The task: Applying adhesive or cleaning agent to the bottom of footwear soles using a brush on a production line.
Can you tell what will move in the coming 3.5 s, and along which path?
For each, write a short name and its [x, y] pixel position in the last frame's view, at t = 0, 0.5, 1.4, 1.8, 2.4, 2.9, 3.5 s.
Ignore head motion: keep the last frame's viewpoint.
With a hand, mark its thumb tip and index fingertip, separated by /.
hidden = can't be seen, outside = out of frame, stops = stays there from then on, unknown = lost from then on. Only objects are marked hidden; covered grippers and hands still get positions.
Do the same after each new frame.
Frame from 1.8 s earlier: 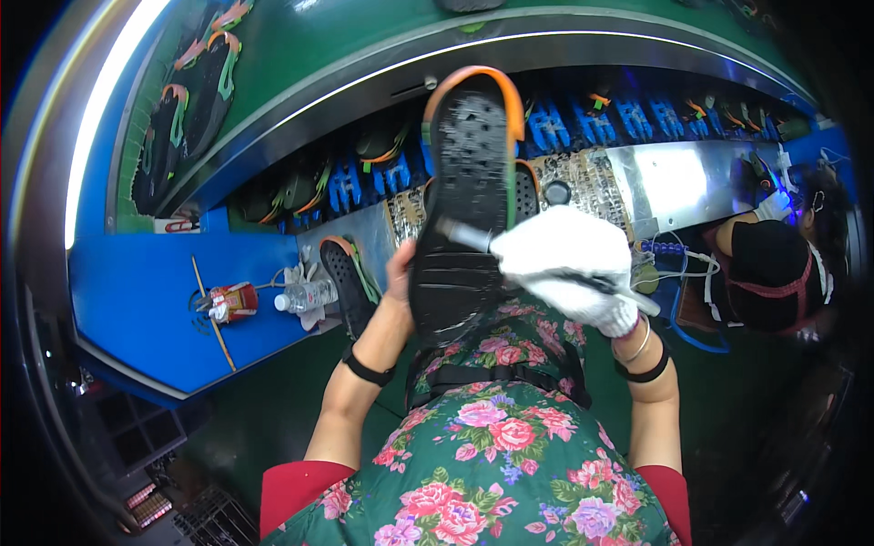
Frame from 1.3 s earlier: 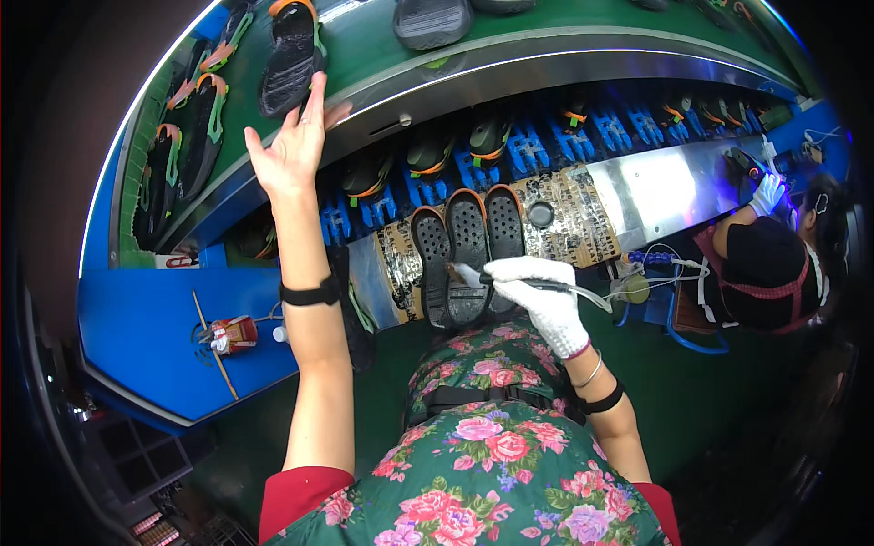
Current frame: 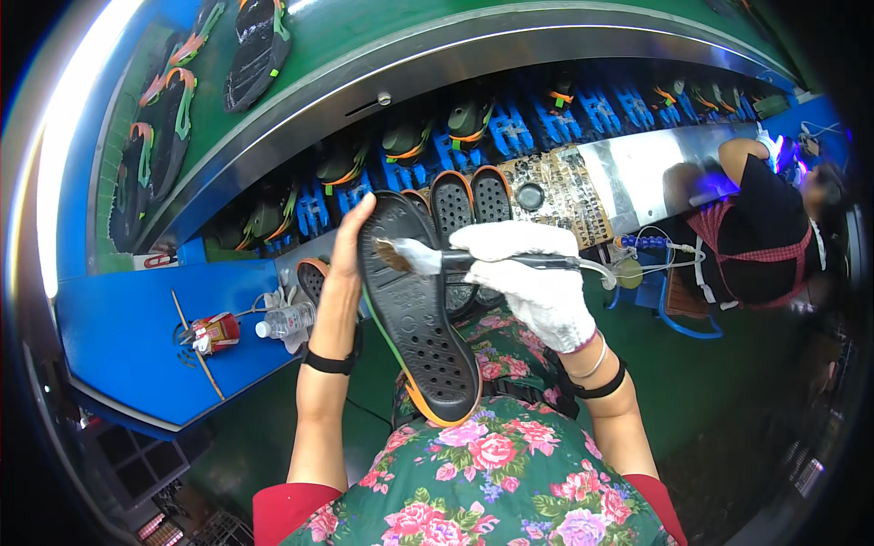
glue brush with feed tube: [471, 259] [487, 249] [453, 246] [430, 283] [444, 289] [466, 297] [470, 314]
black sole with orange-green trim: [417, 307] [438, 277] [458, 252] [435, 243] [426, 231] [415, 228] [399, 215]
left hand: [359, 197]/[390, 204] [369, 255]/[468, 249] [382, 248]/[454, 219] [375, 243]/[466, 222] [362, 245]/[448, 223] [331, 230]/[447, 212] [301, 235]/[437, 197]
right hand: [483, 278]/[477, 256] [485, 273]/[477, 246] [470, 280]/[446, 256] [436, 305]/[409, 288] [443, 320]/[419, 308] [465, 319]/[450, 302] [472, 338]/[460, 329]

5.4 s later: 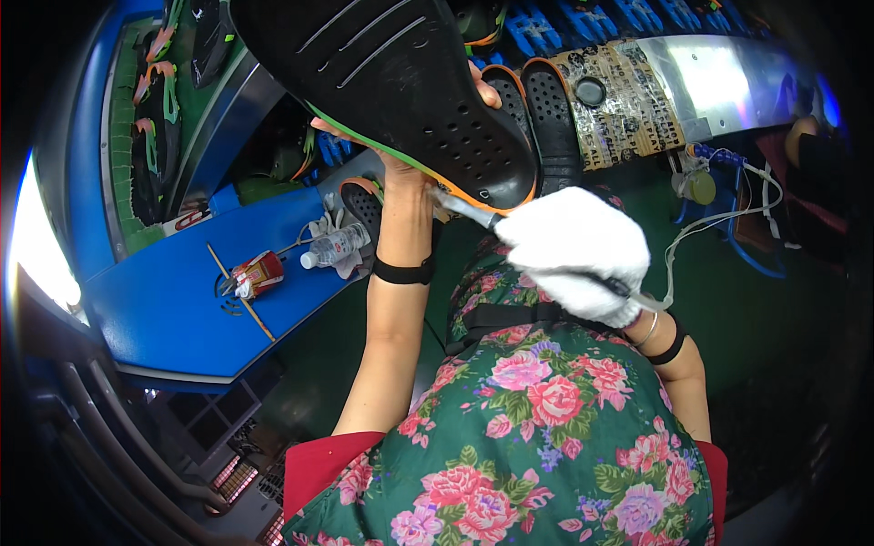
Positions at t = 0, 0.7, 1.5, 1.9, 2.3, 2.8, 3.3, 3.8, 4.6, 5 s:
glue brush with feed tube: [512, 232] [535, 238] [530, 266] [559, 232] [607, 191] [577, 201] [544, 145] [546, 156] [509, 177] [501, 224]
black sole with orange-green trim: [403, 89] [415, 90] [538, 120] [493, 151] [503, 151] [495, 147] [534, 162] [508, 138] [443, 92] [433, 81]
left hand: [305, 136]/[448, 56] [341, 104]/[460, 62] [459, 77]/[529, 89] [454, 106]/[509, 114] [484, 151]/[518, 146] [402, 180]/[485, 173] [477, 181]/[536, 153] [437, 159]/[518, 132] [380, 124]/[505, 66] [367, 118]/[492, 58]
right hand: [524, 264]/[514, 255] [540, 256]/[527, 250] [535, 297]/[518, 290] [535, 254]/[526, 242] [570, 194]/[556, 179] [561, 212]/[544, 194] [542, 178]/[500, 152] [550, 179]/[533, 159] [510, 216]/[486, 209] [505, 255]/[476, 246]

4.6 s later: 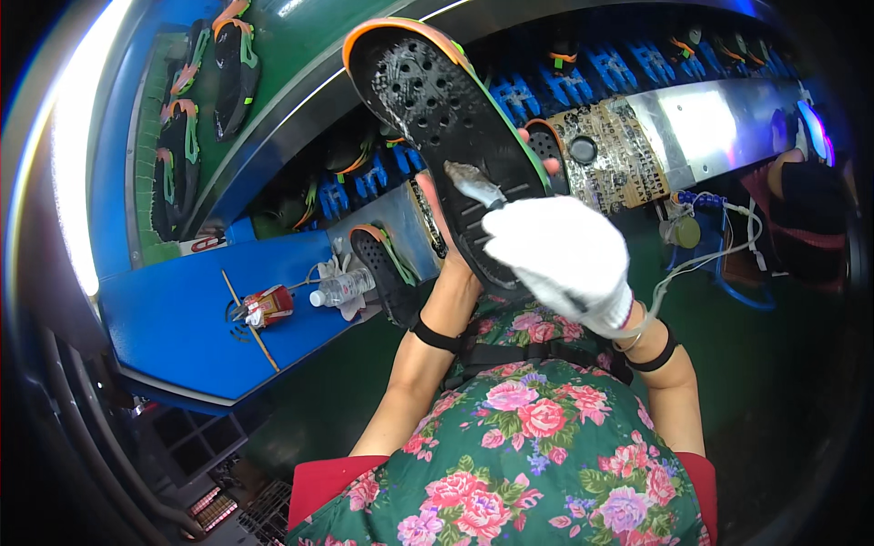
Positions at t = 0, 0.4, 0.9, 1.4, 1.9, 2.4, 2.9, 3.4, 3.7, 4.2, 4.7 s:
glue brush with feed tube: [512, 225] [504, 266] [529, 270] [517, 269] [518, 299] [579, 176] [570, 212] [552, 225] [544, 229] [584, 207] [611, 207]
black sole with orange-green trim: [457, 150] [449, 140] [464, 145] [519, 154] [548, 165] [516, 193] [341, 158] [261, 40] stops
black sole with orange-green trim: hidden hidden hidden hidden hidden hidden outside outside outside outside [432, 235]
left hand: [400, 175]/[510, 128] [389, 168]/[500, 121] [386, 166]/[494, 111] [436, 143]/[525, 139] [465, 150]/[504, 155] [467, 185]/[526, 182] [266, 253]/[416, 166] [277, 51]/[320, 29] outside [349, 32]/[338, 22] [321, 156]/[356, 139]
right hand: [512, 259]/[492, 252] [506, 294]/[483, 284] [522, 292]/[512, 282] [524, 299]/[507, 292] [532, 320]/[514, 315] [567, 178]/[553, 166] [579, 239]/[578, 223] [546, 232]/[540, 214] [535, 237]/[528, 221] [576, 212]/[571, 190] [613, 223]/[611, 204]

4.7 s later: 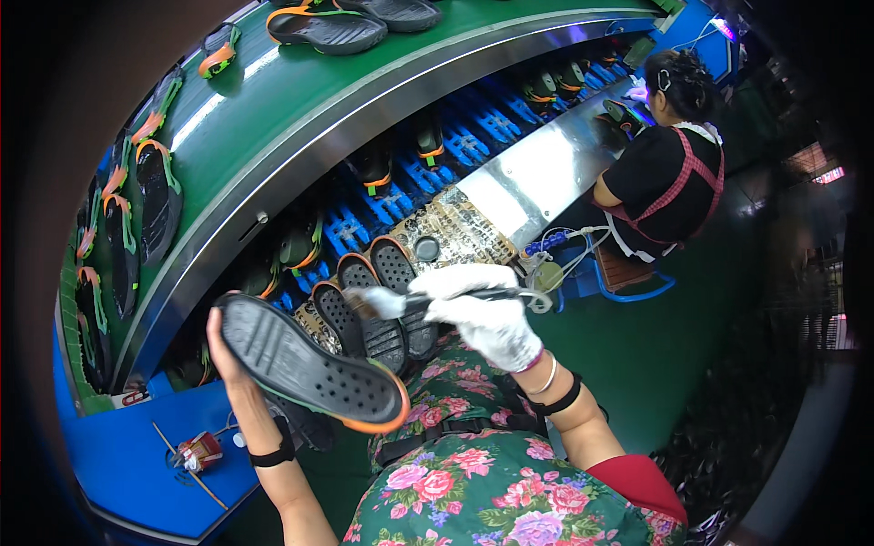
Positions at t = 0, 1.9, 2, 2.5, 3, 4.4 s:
glue brush with feed tube: [430, 300] [336, 330] [344, 315] [344, 322] [353, 369] [368, 372]
black sole with orange-green trim: [311, 363] [359, 321] [352, 322] [349, 315] [329, 312] [268, 313]
left hand: [214, 310]/[239, 291] [321, 348]/[367, 306] [318, 347]/[370, 301] [318, 337]/[372, 300] [303, 334]/[359, 305] [269, 331]/[317, 295]
right hand: [438, 312]/[427, 299] [370, 351]/[342, 335] [364, 352]/[336, 336] [362, 355]/[334, 345] [367, 381]/[342, 376] [381, 391]/[361, 382]

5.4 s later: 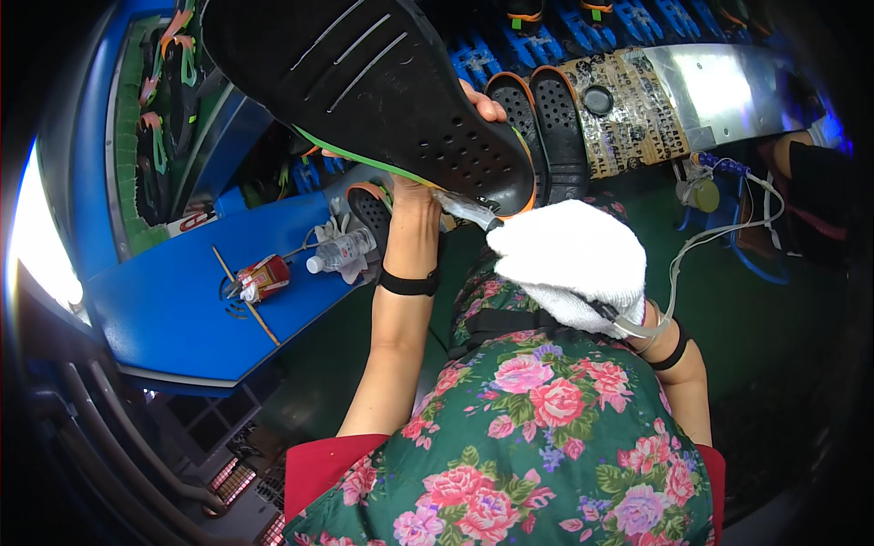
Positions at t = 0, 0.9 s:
glue brush with feed tube: [512, 239] [536, 248]
black sole with orange-green trim: [389, 96] [460, 93]
left hand: [372, 154]/[464, 91] [428, 111]/[512, 104]
right hand: [511, 275]/[495, 262] [529, 277]/[508, 265]

